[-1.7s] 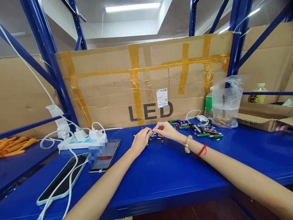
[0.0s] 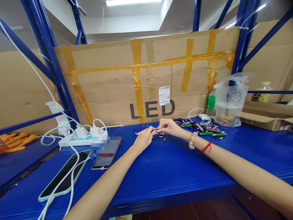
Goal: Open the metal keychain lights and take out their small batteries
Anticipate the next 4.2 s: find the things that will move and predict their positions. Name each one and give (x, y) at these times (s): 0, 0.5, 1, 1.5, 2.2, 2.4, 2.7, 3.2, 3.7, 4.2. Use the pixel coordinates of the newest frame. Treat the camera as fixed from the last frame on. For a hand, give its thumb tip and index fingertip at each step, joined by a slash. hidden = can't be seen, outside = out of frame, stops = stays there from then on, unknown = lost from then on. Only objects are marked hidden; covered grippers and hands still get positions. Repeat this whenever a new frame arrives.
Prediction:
left hand: (155, 132)/(157, 132) (155, 132)/(156, 132) (155, 132)/(155, 133) (154, 131)/(154, 130) (152, 127)/(154, 127) (153, 127)/(155, 127) (153, 127)/(155, 126) (154, 128)/(155, 127) (155, 130)/(155, 131) (154, 131)/(155, 130)
right hand: (157, 131)/(159, 132) (156, 131)/(159, 133) (154, 130)/(159, 133) (154, 129)/(157, 132) (156, 127)/(155, 126) (156, 127)/(155, 125) (157, 126)/(154, 124) (158, 125)/(154, 125) (156, 129)/(156, 129) (156, 130)/(158, 131)

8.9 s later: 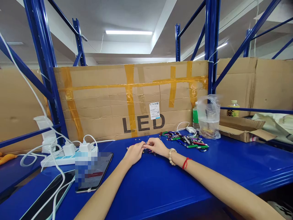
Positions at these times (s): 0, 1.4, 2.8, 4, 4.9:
right hand: (144, 146)/(148, 148) (144, 144)/(148, 148) (146, 144)/(145, 144) (145, 142)/(145, 142) (146, 146)/(146, 148)

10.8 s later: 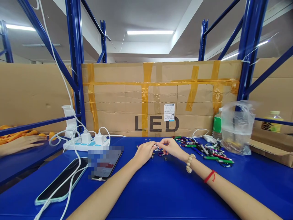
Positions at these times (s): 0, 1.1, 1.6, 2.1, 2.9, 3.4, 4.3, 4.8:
right hand: (156, 144)/(160, 148) (158, 143)/(159, 146) (157, 150)/(158, 150) (155, 152)/(157, 150) (158, 142)/(157, 141) (159, 147)/(160, 149) (157, 145)/(157, 146) (160, 147)/(160, 147)

